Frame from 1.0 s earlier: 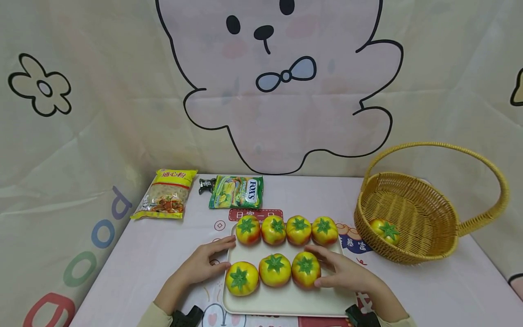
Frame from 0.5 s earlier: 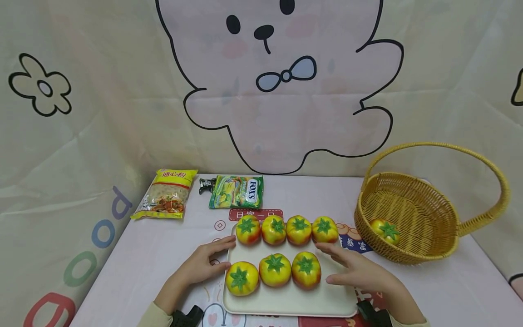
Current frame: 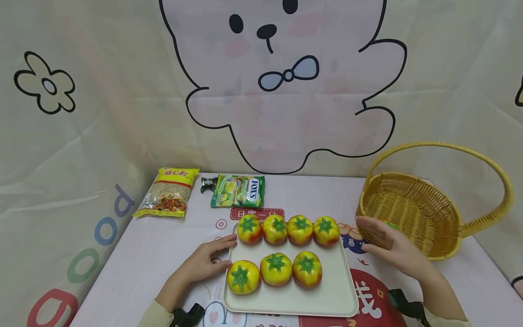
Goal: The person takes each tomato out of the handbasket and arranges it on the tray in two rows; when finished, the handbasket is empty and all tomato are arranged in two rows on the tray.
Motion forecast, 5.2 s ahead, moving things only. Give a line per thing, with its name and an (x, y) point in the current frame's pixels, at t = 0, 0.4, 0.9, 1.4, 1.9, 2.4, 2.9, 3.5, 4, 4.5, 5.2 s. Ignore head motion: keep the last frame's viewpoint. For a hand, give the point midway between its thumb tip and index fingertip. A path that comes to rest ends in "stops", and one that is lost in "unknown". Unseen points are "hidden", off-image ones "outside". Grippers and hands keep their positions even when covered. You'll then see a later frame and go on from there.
yellow-red tomato with green top: (386, 231) (386, 231) (386, 231) (386, 231) (386, 229) (390, 226) (393, 224) (378, 236) (354, 255) (342, 262) (336, 264)
right hand: (365, 234) (395, 223) (394, 229) (391, 231) (391, 230) (393, 223) (399, 219) (382, 234) (359, 252) (346, 258) (340, 261)

